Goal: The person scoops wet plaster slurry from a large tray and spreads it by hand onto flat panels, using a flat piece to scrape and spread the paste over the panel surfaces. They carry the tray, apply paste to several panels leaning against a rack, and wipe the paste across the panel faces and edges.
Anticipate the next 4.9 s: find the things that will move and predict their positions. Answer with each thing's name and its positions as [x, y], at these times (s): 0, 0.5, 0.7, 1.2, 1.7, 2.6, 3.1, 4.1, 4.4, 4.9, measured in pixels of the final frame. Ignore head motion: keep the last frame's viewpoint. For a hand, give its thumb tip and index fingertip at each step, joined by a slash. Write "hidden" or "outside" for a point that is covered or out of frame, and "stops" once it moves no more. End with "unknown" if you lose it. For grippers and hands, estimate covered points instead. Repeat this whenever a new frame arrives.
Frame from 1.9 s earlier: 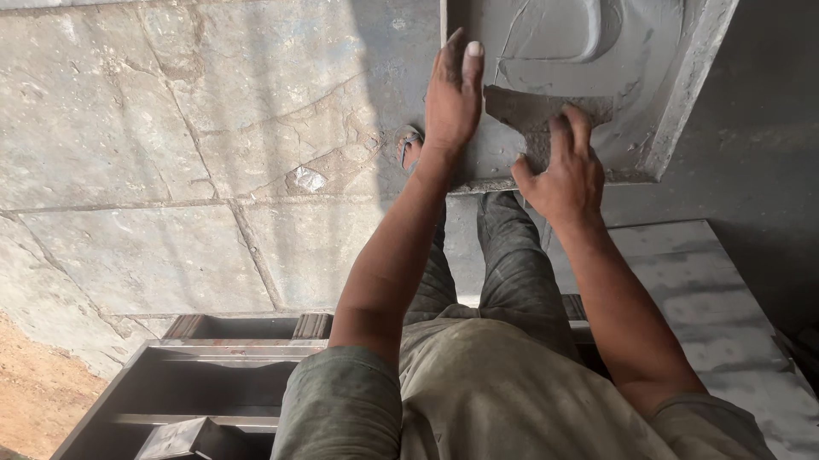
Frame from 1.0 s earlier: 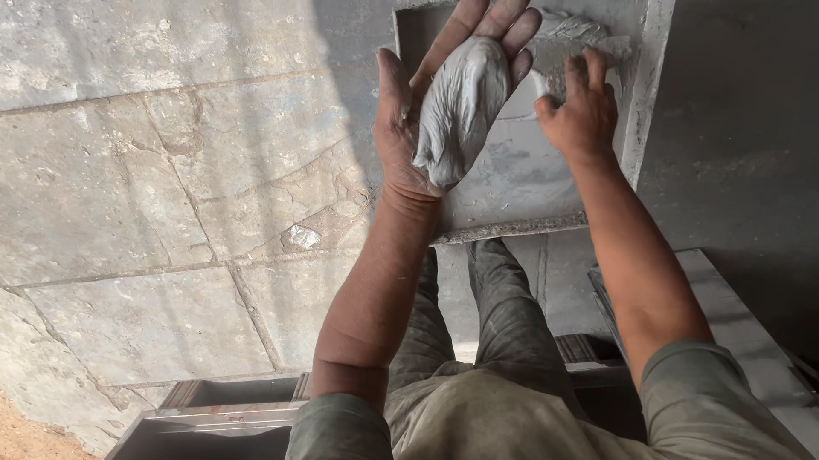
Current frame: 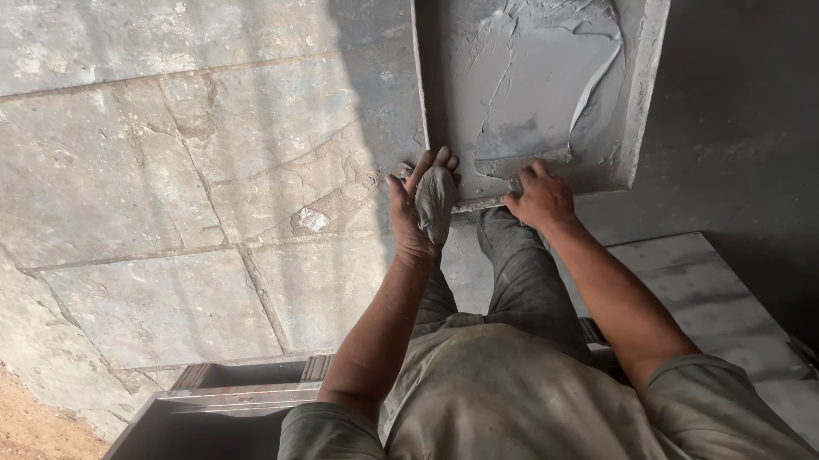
flat T-shaped putty scraper: [518, 170] [712, 227] [811, 262] [813, 210] outside outside outside [419, 444] outside [412, 426]
left hand: [385, 172]/[434, 146] outside/[782, 120] outside [779, 19]/[787, 51] [542, 51]/[757, 26] [599, 145]/outside outside outside outside outside
right hand: [509, 195]/[526, 164] [736, 275]/[685, 188] outside/[742, 218] outside/[780, 190] outside/[778, 200] outside outside outside/[432, 449] outside [387, 437]/[423, 427]

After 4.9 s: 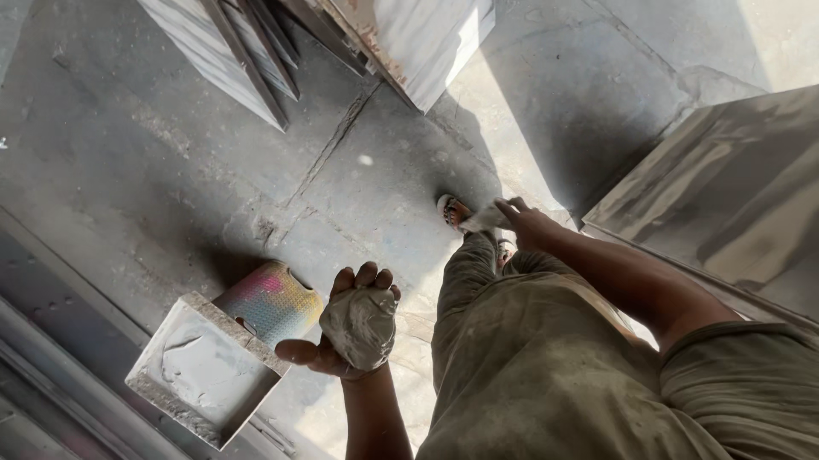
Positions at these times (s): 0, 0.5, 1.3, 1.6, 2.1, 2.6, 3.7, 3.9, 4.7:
flat T-shaped putty scraper: [489, 220] [498, 266] [489, 109] [499, 82] [458, 64] [470, 115] [378, 74] [355, 113] [476, 61]
left hand: [281, 359]/[346, 280] [301, 292]/[362, 210] [377, 150]/[412, 101] [385, 139]/[415, 97] [377, 113]/[405, 64] [414, 71]/[428, 50] [369, 218]/[386, 184] [363, 216]/[368, 174] [377, 112]/[401, 90]
right hand: [518, 242]/[490, 199] [490, 283]/[489, 289] [488, 125]/[480, 125] [502, 104]/[484, 100] [479, 66]/[457, 74] [478, 114]/[456, 110] [354, 81]/[383, 50] [358, 127]/[350, 96] [498, 50]/[470, 58]

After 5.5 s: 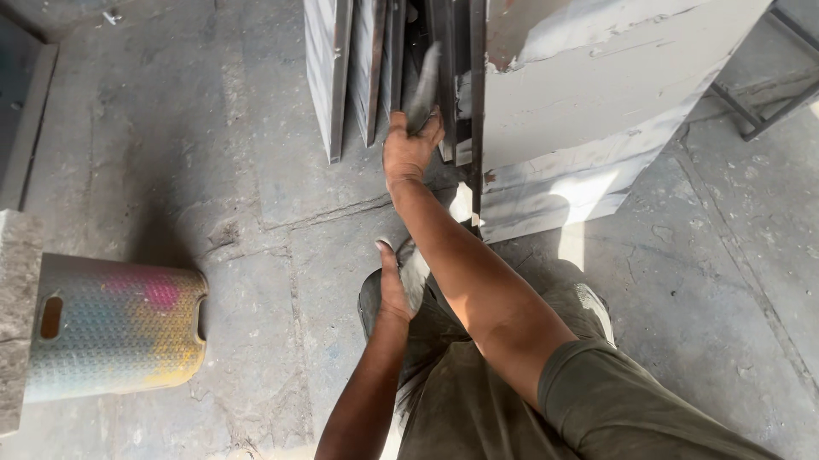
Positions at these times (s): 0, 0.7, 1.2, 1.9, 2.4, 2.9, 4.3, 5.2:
flat T-shaped putty scraper: [422, 96] [543, 241] [639, 199] [535, 21] [341, 177] [527, 260] outside [746, 90]
left hand: [378, 241]/[424, 229] [524, 179]/[565, 173] [618, 83]/outside [437, 282]/[452, 242] [278, 248]/[333, 195] [466, 154]/[526, 131] [564, 265]/[550, 256] [529, 250]/[543, 226]
right hand: [387, 98]/[446, 97] [574, 268]/[536, 245] [681, 217]/[622, 200] [494, 9]/[575, 9] [379, 214]/[347, 160] [551, 285]/[533, 260] [653, 13]/[582, 13] [731, 114]/[709, 106]

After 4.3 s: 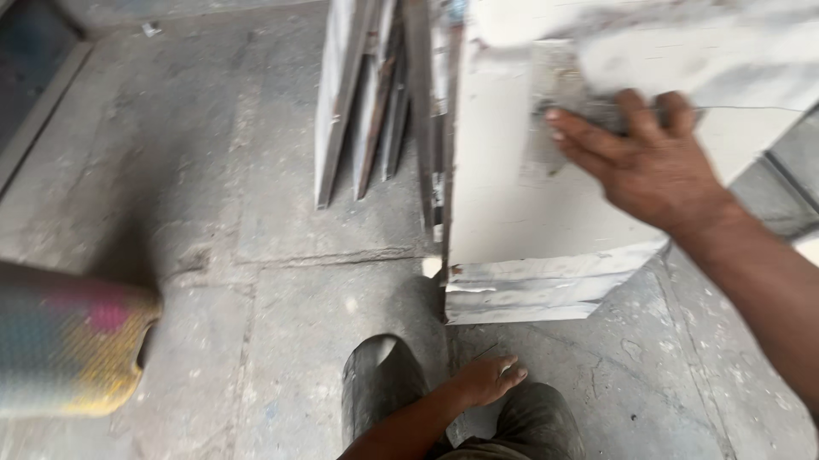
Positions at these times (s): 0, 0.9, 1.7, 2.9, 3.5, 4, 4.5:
flat T-shaped putty scraper: [563, 112] [723, 235] [527, 340] [711, 240] [568, 187] [517, 135] [771, 153]
left hand: [523, 374]/[514, 356] [495, 343]/[514, 320] [490, 302]/[546, 313] [440, 318]/[474, 325] [443, 314]/[486, 324] [460, 323]/[495, 337] [454, 318]/[485, 329]
right hand: [627, 163]/[563, 146] [708, 254]/[685, 243] [550, 383]/[536, 352] [721, 266]/[721, 261] [626, 220]/[595, 195] [619, 152]/[595, 139] [775, 185]/[779, 147]

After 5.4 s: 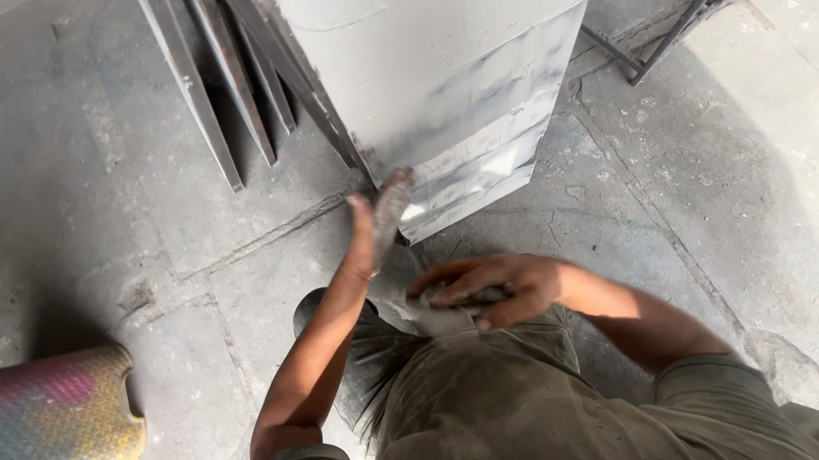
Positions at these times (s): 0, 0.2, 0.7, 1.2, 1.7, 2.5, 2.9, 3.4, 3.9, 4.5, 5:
flat T-shaped putty scraper: [442, 310] [409, 205] [413, 186] [468, 46] [679, 74] [401, 179] [348, 196] [448, 220] [408, 66] outside [506, 95]
left hand: [340, 197]/[408, 161] [319, 231]/[394, 183] [216, 231]/[262, 169] [369, 230]/[425, 207] [360, 234]/[414, 220] [271, 345]/[323, 307] [255, 305]/[287, 270] [203, 361]/[72, 334] [376, 257]/[386, 238] [459, 259]/[472, 249] [424, 277]/[442, 271]
right hand: [486, 313]/[445, 302] [452, 238]/[419, 209] [451, 196]/[413, 193] [507, 87]/[474, 57] [657, 99]/[673, 65] [376, 179]/[418, 168] [307, 186]/[359, 170] [433, 288]/[433, 217] [455, 127]/[415, 102] [522, 8]/outside unknown

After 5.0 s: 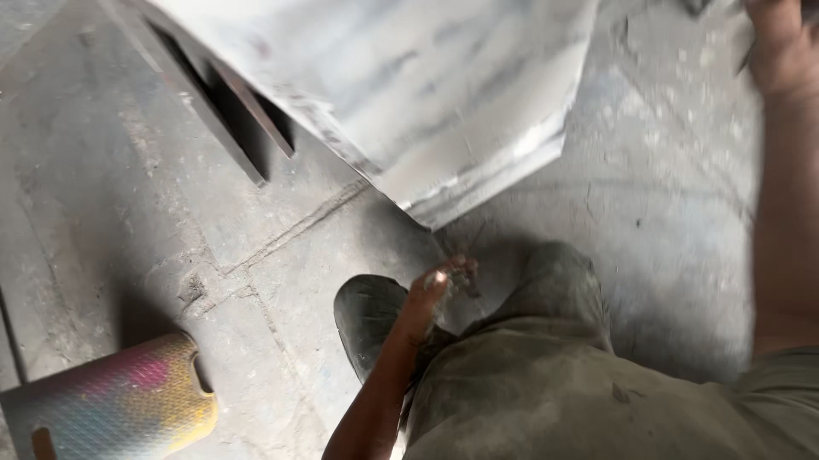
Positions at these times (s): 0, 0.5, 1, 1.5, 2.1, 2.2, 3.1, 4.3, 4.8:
flat T-shaped putty scraper: [522, 59] [555, 125] [385, 212] [412, 242] outside outside [720, 56] [438, 237] hidden
left hand: [441, 274]/[463, 262] [385, 321]/[409, 306] [296, 405]/[331, 365] [270, 283]/[304, 233] [345, 258]/[389, 242] [368, 257]/[417, 238] [409, 207]/[449, 169] [280, 199]/[346, 147] [268, 293]/[313, 249]

